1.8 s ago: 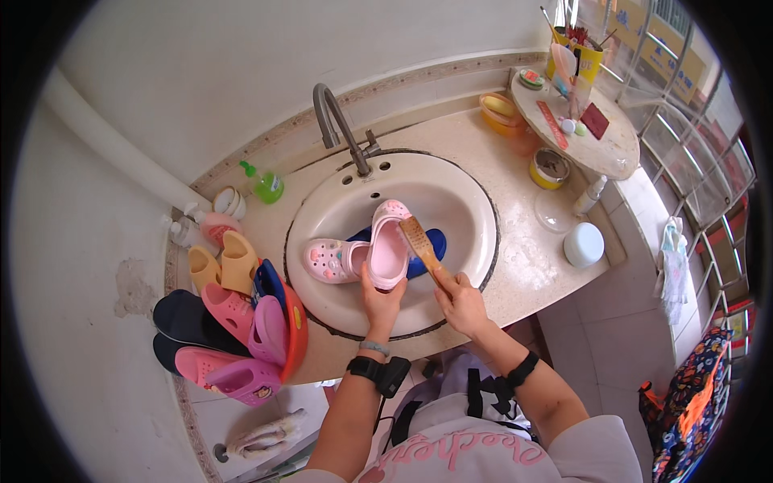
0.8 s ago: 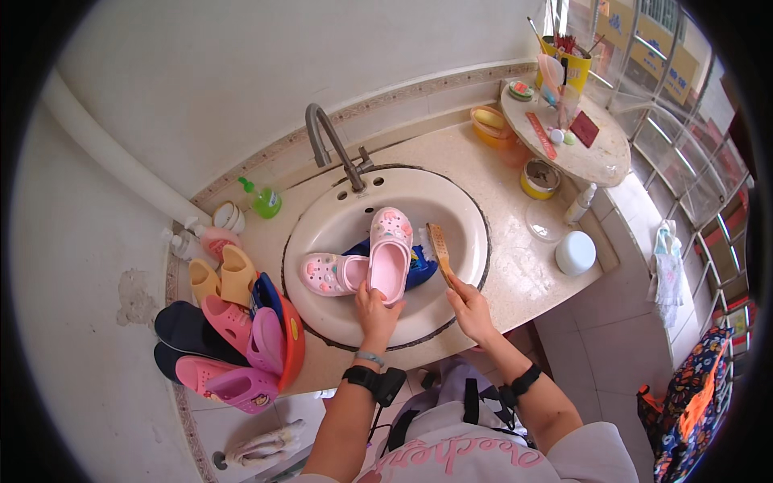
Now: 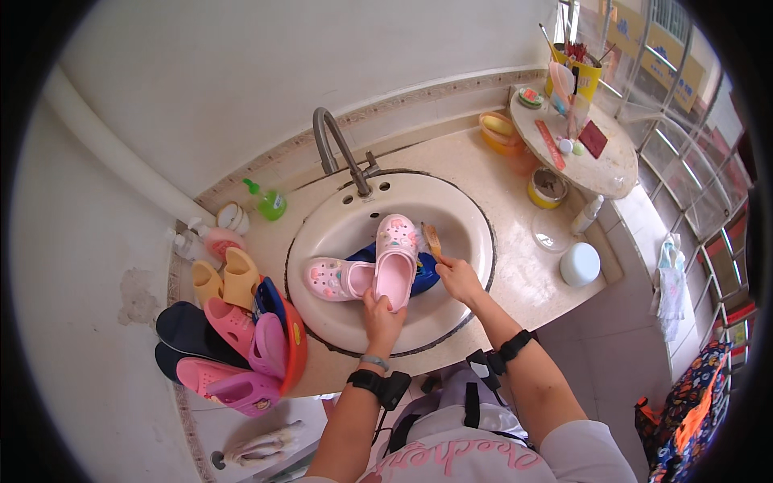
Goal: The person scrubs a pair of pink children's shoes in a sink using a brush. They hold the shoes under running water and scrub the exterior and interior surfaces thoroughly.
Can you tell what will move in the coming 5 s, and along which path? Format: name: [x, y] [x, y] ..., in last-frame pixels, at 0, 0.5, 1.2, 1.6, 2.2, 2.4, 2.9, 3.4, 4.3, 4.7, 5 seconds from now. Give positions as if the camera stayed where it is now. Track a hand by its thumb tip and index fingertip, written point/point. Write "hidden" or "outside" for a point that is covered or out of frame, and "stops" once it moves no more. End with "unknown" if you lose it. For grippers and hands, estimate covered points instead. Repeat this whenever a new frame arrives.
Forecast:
light pink children's clog: [395, 261] [397, 260] [418, 266] [412, 262] [414, 275] [420, 268] [416, 264] [400, 265] [390, 266] stops
wooden scrub brush: [434, 245] [435, 259] [402, 282] [389, 303] [429, 249] [396, 292] [409, 273] [449, 243] [418, 260] [419, 271] [428, 248]
left hand: [403, 308]/[389, 310] [402, 306]/[390, 310] [386, 307]/[378, 287] [391, 302]/[379, 287] [393, 300]/[382, 285] [393, 302]/[383, 284] [391, 300]/[385, 281] [389, 295]/[377, 279] [399, 295]/[379, 293] stops
right hand: [440, 263]/[437, 259] [441, 272]/[440, 268] [433, 311]/[427, 294] [423, 328]/[416, 308] [441, 283]/[439, 266] [429, 320]/[422, 300] [438, 300]/[430, 279] [458, 262]/[456, 255] [437, 294]/[434, 275] [436, 307]/[432, 286] [439, 281]/[438, 263]

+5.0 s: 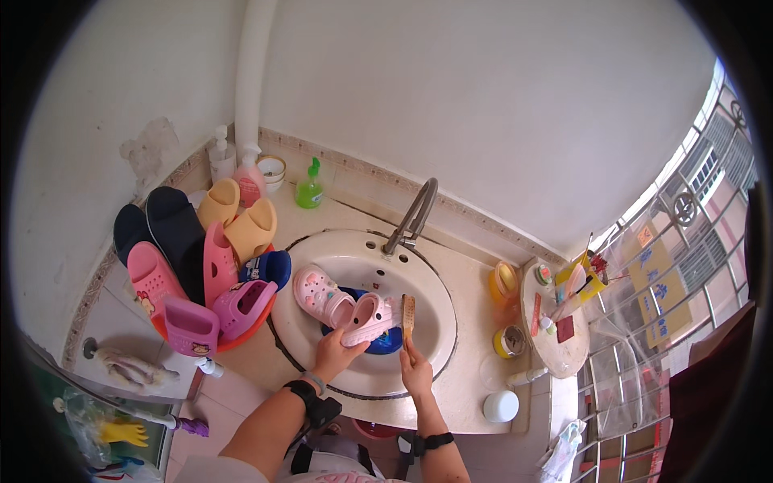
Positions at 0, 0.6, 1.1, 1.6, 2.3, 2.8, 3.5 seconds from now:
wooden scrub brush: [408, 326] [390, 329] [373, 333] [378, 326] [392, 328] [402, 326] [417, 325]
right hand: [399, 355]/[406, 342] [387, 363]/[391, 346] [382, 367]/[383, 349] [388, 358]/[389, 341] [394, 359]/[395, 342] [398, 358]/[401, 342] [408, 351]/[411, 340]

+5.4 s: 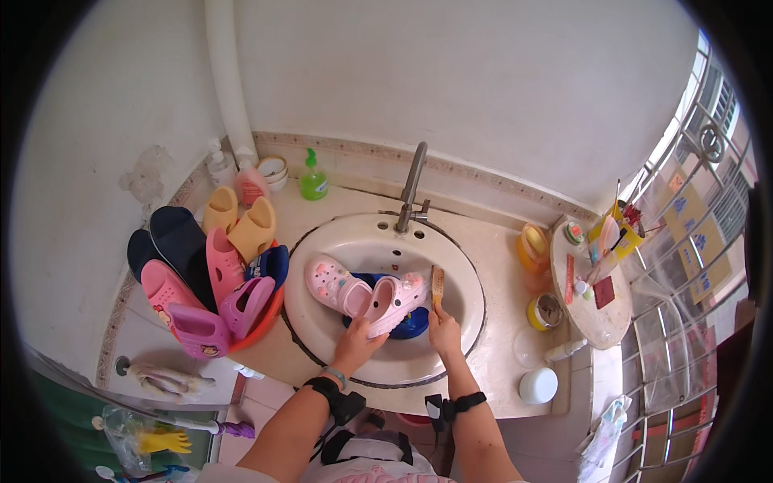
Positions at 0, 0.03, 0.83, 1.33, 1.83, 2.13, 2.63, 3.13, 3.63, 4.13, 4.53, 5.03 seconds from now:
wooden scrub brush: [437, 293] [439, 293] [419, 316] [440, 296] [379, 340] [431, 306] [403, 315] [443, 321] [437, 308] [434, 326] [433, 327] [440, 327]
left hand: [384, 336]/[370, 326] [385, 336]/[370, 327] [383, 335]/[369, 324] [384, 334]/[369, 323] [376, 333]/[366, 317] [383, 334]/[373, 316] [395, 318]/[385, 304] [397, 336]/[397, 323] [403, 312]/[402, 303] [389, 298]/[387, 292] [395, 304]/[393, 296] [396, 312]/[393, 304]
right hand: [431, 315]/[437, 305] [434, 311]/[439, 301] [414, 346]/[419, 331] [433, 314]/[438, 305] [387, 376]/[388, 356] [427, 332]/[431, 318] [400, 347]/[405, 330] [436, 340]/[440, 332] [431, 331]/[438, 320] [425, 352]/[431, 339] [425, 352]/[431, 341] [432, 343]/[437, 335]

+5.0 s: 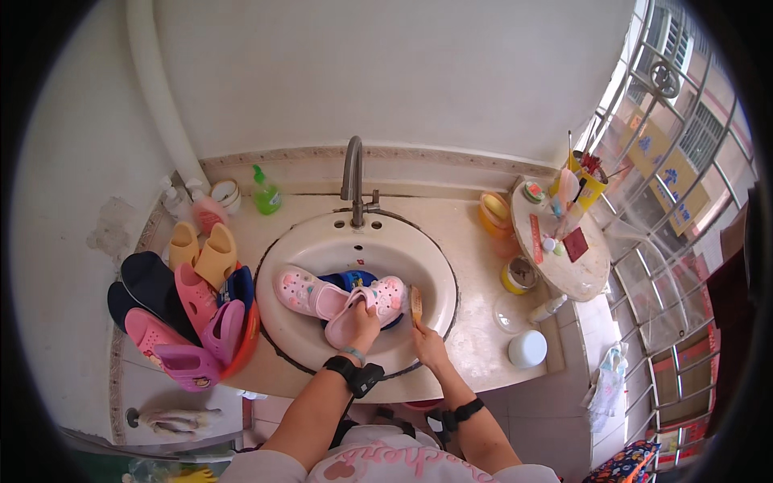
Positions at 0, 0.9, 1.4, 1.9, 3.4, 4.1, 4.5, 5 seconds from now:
light pink children's clog: [372, 305] [367, 310] [368, 309] [368, 312] [379, 320] [384, 314] stops
wooden scrub brush: [417, 310] [397, 304] [404, 309] [400, 299] [404, 287] [356, 338] [364, 329] [409, 301]
left hand: [372, 305]/[368, 297] [378, 308]/[376, 303] [379, 308]/[377, 305] [380, 310]/[378, 306] [343, 330]/[342, 314] [353, 331]/[348, 319] [350, 331]/[347, 317] [388, 325]/[373, 297]
right hand: [412, 328]/[416, 319] [396, 325]/[398, 316] [402, 328]/[406, 321] [397, 320]/[401, 312] [405, 312]/[406, 300] [366, 368]/[362, 350] [376, 356]/[375, 340] [410, 330]/[411, 314]

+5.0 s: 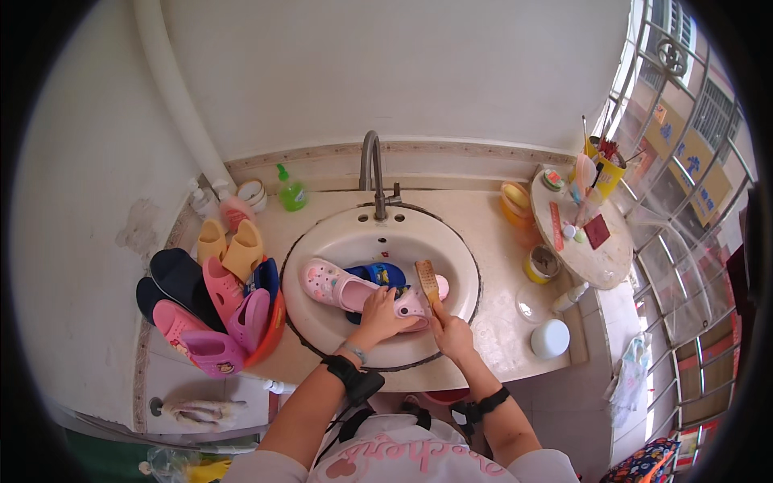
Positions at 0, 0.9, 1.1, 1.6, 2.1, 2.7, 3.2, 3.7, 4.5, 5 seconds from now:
light pink children's clog: [407, 305] [405, 293] [404, 275] [392, 271] [390, 300] [385, 294] stops
wooden scrub brush: [431, 291] [449, 277] [442, 250] [431, 268] [400, 301] [404, 292] [400, 283] [399, 303] [413, 274] [391, 305]
left hand: [411, 315]/[397, 288] [415, 302]/[391, 276] [408, 278]/[393, 259] [386, 267]/[367, 247] [377, 292]/[365, 288] [375, 300]/[366, 289] [377, 301]/[367, 290] [366, 300]/[360, 293] [368, 309]/[362, 298] [367, 308]/[360, 298]
right hand: [432, 320]/[433, 304] [458, 300]/[451, 291] [451, 285]/[448, 271] [435, 301]/[435, 284] [410, 331]/[409, 316] [406, 314]/[408, 301] [402, 304]/[401, 294] [398, 328]/[401, 313] [411, 291]/[413, 286] [389, 333]/[392, 316]

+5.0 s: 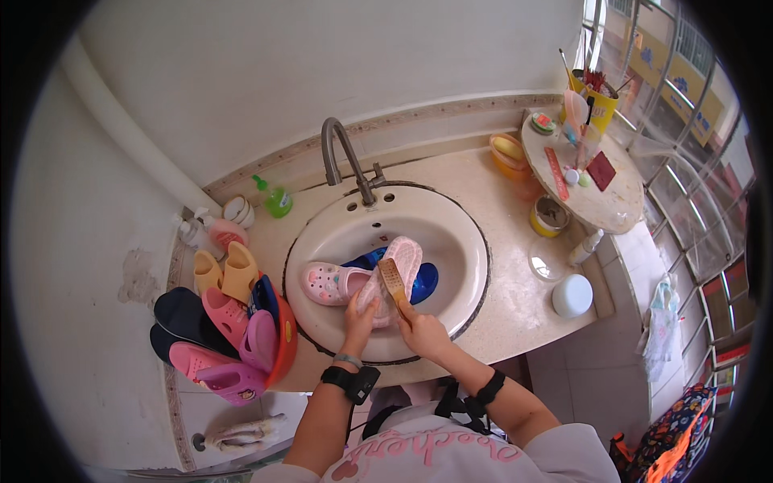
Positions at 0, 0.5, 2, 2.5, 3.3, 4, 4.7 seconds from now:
light pink children's clog: [389, 280] [386, 284] [388, 275] [388, 271] [396, 272] [397, 265] [398, 266]
wooden scrub brush: [397, 291] [416, 256] [407, 272] [425, 274] [389, 277] [421, 272] [396, 284]
left hand: [375, 298]/[367, 288] [372, 296]/[355, 289] [377, 291]/[362, 280] [361, 281]/[362, 273] [345, 274]/[371, 262] [375, 260]/[384, 252] [373, 263]/[376, 253]
right hand: [402, 321]/[402, 302] [416, 282]/[418, 268] [413, 305]/[412, 285] [429, 300]/[427, 282] [402, 314]/[399, 290] [430, 304]/[430, 284] [412, 311]/[407, 290]

